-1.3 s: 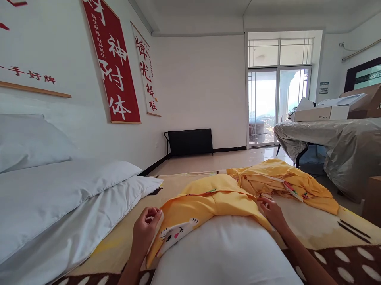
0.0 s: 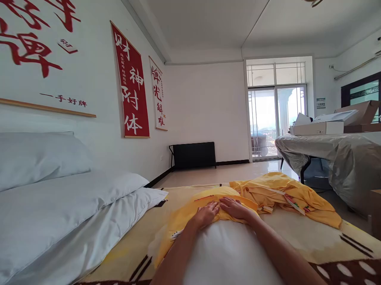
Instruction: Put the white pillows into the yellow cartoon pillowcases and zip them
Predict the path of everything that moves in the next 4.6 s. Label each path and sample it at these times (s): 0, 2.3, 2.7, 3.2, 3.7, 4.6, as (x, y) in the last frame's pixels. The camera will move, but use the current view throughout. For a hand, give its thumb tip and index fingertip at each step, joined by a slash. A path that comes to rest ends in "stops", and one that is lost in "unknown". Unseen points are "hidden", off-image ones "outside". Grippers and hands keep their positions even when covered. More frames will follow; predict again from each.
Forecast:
white pillow: (221, 252) (229, 239) (228, 240) (225, 227) (221, 234) (219, 238)
yellow cartoon rabbit pillowcase: (211, 202) (209, 191) stops
left hand: (219, 207)/(218, 203) (140, 240)/(149, 234) (183, 238)/(192, 237) (220, 249)/(228, 258) (237, 253)/(234, 267) (242, 260)/(235, 284)
right hand: (221, 204)/(220, 201) (301, 211)/(280, 204) (275, 224)/(263, 230) (248, 247)/(248, 259) (233, 261)/(240, 273) (238, 267)/(239, 267)

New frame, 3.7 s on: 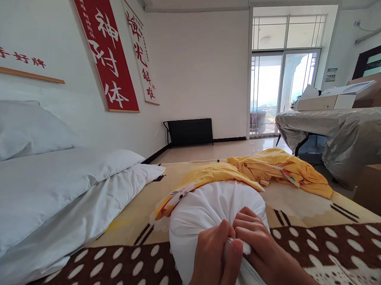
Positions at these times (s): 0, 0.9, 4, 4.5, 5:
white pillow: (219, 211) (216, 214) (198, 230) (202, 233) (207, 222)
left hand: (242, 244)/(237, 253) (245, 243)/(236, 265) unknown
right hand: (236, 246)/(242, 256) (240, 250)/(241, 248) outside/(196, 260) outside (231, 281)/(234, 281)

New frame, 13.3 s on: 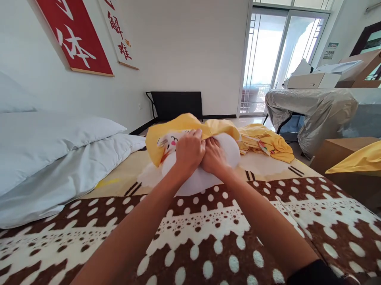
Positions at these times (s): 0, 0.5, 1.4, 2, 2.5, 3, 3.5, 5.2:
white pillow: (201, 170) (198, 170) (209, 156) (220, 156) (224, 155) (211, 161) (217, 158) (214, 165)
yellow cartoon rabbit pillowcase: (188, 129) (192, 141) (200, 136) (205, 134) (207, 131) (202, 140) (203, 136) (196, 124)
left hand: (201, 136)/(201, 136) (181, 157)/(185, 153) (201, 141)/(198, 141) (207, 142)/(206, 143) (216, 138)/(216, 139) (186, 156)/(187, 152) (195, 148)/(194, 146) (245, 143)/(243, 145)
right hand: (197, 148)/(197, 137) (202, 158)/(201, 153) (193, 174)/(200, 156) (197, 171)/(208, 150) (202, 162)/(215, 146) (192, 174)/(201, 155) (202, 174)/(201, 155) (229, 154)/(229, 144)

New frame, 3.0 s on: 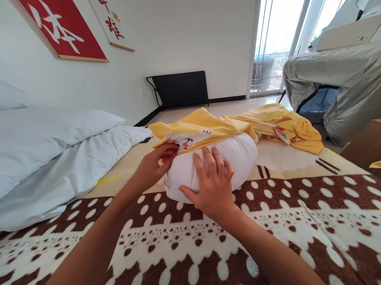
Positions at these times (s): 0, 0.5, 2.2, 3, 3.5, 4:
white pillow: (210, 165) (219, 159) (209, 179) (229, 173) (226, 176) (224, 186)
yellow cartoon rabbit pillowcase: (198, 133) (200, 127) (163, 115) (170, 129) (164, 132) (155, 150)
left hand: (175, 158)/(178, 151) (189, 144)/(188, 141) (265, 148)/(260, 150) (208, 169)/(223, 145) (231, 154)/(226, 132) (208, 158)/(215, 154)
right hand: (182, 184)/(196, 156) (197, 184)/(194, 158) (234, 161)/(234, 143) (245, 143)/(245, 134) unknown

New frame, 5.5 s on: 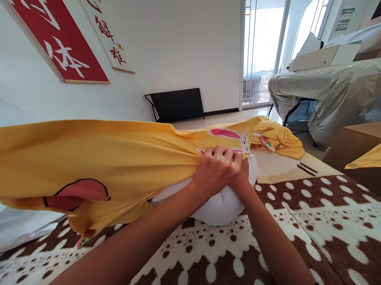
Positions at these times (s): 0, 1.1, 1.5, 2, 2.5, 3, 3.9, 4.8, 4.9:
white pillow: (214, 199) (194, 182) (198, 191) (188, 176) (200, 196) (201, 182) (182, 177) (192, 165) (192, 159)
yellow cartoon rabbit pillowcase: (143, 166) (144, 145) (153, 165) (146, 139) (152, 161) (147, 152) (165, 147) (180, 155) (179, 157)
left hand: (228, 155)/(229, 159) (225, 140)/(228, 143) (241, 165)/(241, 170) (169, 139)/(175, 135) (203, 169)/(210, 162) (180, 160)/(193, 153) (209, 184)/(216, 177) (190, 197)/(198, 194) (189, 187)/(197, 189)
right hand: (219, 158)/(217, 155) (206, 178)/(212, 150) (223, 161)/(219, 158) (199, 176)/(199, 155) (196, 181)/(196, 167) (228, 160)/(227, 149) (242, 154)/(239, 157) (236, 151)/(234, 152) (231, 153)/(229, 147)

